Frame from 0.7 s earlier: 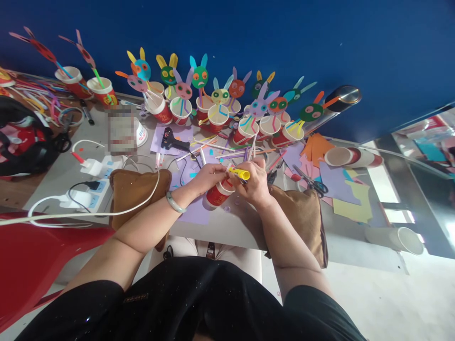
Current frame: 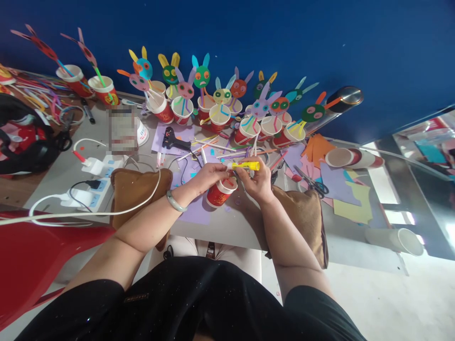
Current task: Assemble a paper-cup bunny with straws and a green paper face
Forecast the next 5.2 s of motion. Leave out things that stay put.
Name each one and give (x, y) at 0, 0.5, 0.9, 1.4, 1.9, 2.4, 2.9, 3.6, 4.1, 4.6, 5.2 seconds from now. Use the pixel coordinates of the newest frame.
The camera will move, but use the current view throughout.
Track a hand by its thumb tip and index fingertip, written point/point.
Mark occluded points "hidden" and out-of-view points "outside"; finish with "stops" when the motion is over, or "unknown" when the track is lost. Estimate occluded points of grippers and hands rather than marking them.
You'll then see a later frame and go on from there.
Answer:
yellow glue stick: (247, 166) (248, 164) (248, 163) (254, 161) (250, 164) (248, 164) (252, 162) (248, 165) (241, 170) (246, 170) (239, 173)
right hand: (235, 166)/(238, 163) (239, 165)/(242, 161) (239, 165)/(242, 160) (244, 162)/(246, 158) (242, 165)/(243, 160) (240, 165)/(243, 161) (243, 162)/(245, 160) (236, 166)/(240, 162) (232, 170)/(236, 163) (237, 170)/(239, 165) (232, 172)/(233, 167)

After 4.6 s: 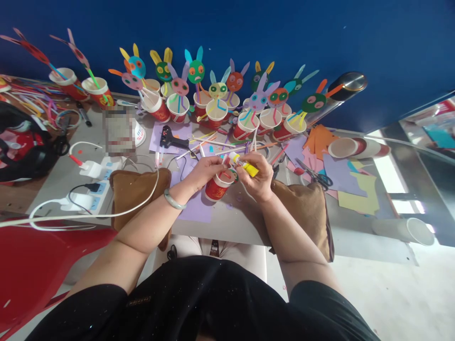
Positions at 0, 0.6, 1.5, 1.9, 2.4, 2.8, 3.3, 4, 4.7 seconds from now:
red paper cup with pink straws: (219, 185) (218, 185) (219, 185) (218, 185) (218, 184) (218, 184) (211, 170) (217, 179) (196, 212)
yellow glue stick: (245, 166) (239, 169) (243, 162) (247, 164) (241, 169) (242, 163) (307, 142) (236, 183) (236, 183)
left hand: (231, 166)/(226, 169) (231, 166)/(225, 168) (231, 167)/(224, 170) (230, 166)/(222, 169) (229, 167)/(224, 170) (230, 167)/(224, 171) (217, 148)/(213, 149) (227, 160)/(223, 160) (210, 216)/(216, 212)
right hand: (237, 166)/(238, 161) (231, 169)/(233, 164) (234, 164)/(236, 160) (238, 163)/(238, 160) (234, 165)/(236, 162) (234, 163)/(236, 160) (298, 142)/(290, 139) (239, 173)/(244, 167) (179, 147)/(179, 140)

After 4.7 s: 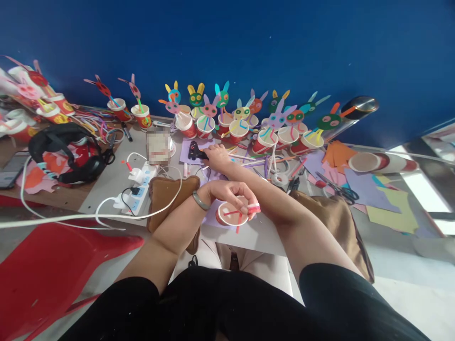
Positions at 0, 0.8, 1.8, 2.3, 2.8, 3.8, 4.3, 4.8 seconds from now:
red paper cup with pink straws: (233, 213) (234, 211) (243, 182) stops
black hot glue gun: (198, 152) (286, 142) (281, 176) (274, 177) (273, 178) stops
left hand: (251, 214)/(249, 215) (253, 207)/(250, 207) (251, 167)/(247, 170) stops
right hand: (204, 159)/(204, 154) (271, 154)/(280, 156) (268, 185)/(267, 194) (264, 186)/(265, 191) (262, 186)/(263, 190) (261, 186)/(262, 188) stops

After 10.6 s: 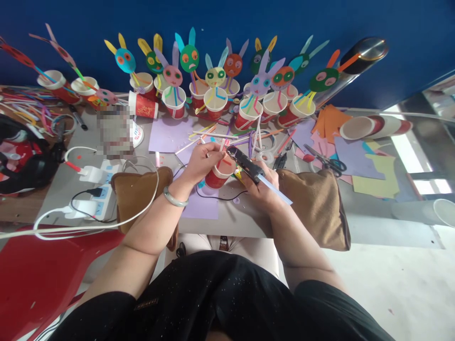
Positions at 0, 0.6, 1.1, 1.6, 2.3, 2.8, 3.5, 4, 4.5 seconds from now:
red paper cup with pink straws: (220, 171) (220, 171) (220, 170) (220, 171) (220, 170) (219, 171) (219, 169) (197, 171) (198, 180)
black hot glue gun: (247, 164) (248, 163) (247, 162) (247, 162) (246, 164) (246, 163) (262, 159) (241, 149) (186, 142)
left hand: (229, 152)/(223, 157) (230, 152)/(223, 158) (228, 151)/(222, 156) (227, 152)/(222, 157) (225, 152)/(222, 157) (225, 151)/(222, 157) (225, 150)/(223, 154) (197, 127)/(202, 143) (209, 153)/(206, 155)
right hand: (240, 172)/(242, 167) (240, 171)/(243, 167) (240, 171)/(243, 167) (241, 172)/(243, 166) (240, 172)/(242, 168) (241, 171)/(243, 168) (247, 167)/(250, 160) (238, 161)/(241, 144) (203, 153)/(203, 147)

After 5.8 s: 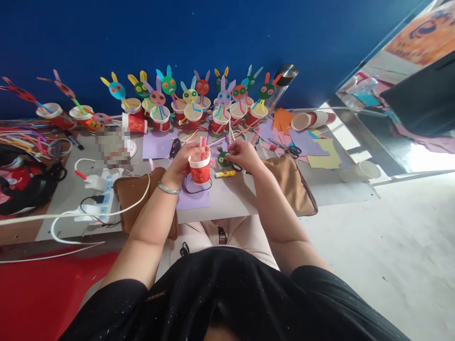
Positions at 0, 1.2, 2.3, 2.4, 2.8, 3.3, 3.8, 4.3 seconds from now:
red paper cup with pink straws: (200, 168) (207, 168) stops
green paper bunny face with lilac ears: (224, 159) (211, 137) stops
left hand: (206, 148)/(206, 151) (212, 151)/(211, 153) (215, 150)/(211, 154) (215, 149)/(211, 155) (216, 145)/(210, 154) (215, 146)/(209, 156) (213, 149)/(210, 155) (212, 145)/(206, 157)
right hand: (226, 158)/(227, 152) (213, 137)/(218, 141) (210, 139)/(218, 143) (210, 139)/(219, 143) (209, 140)/(219, 143) (210, 141)/(218, 144) (208, 145)/(215, 144) (208, 147)/(214, 145)

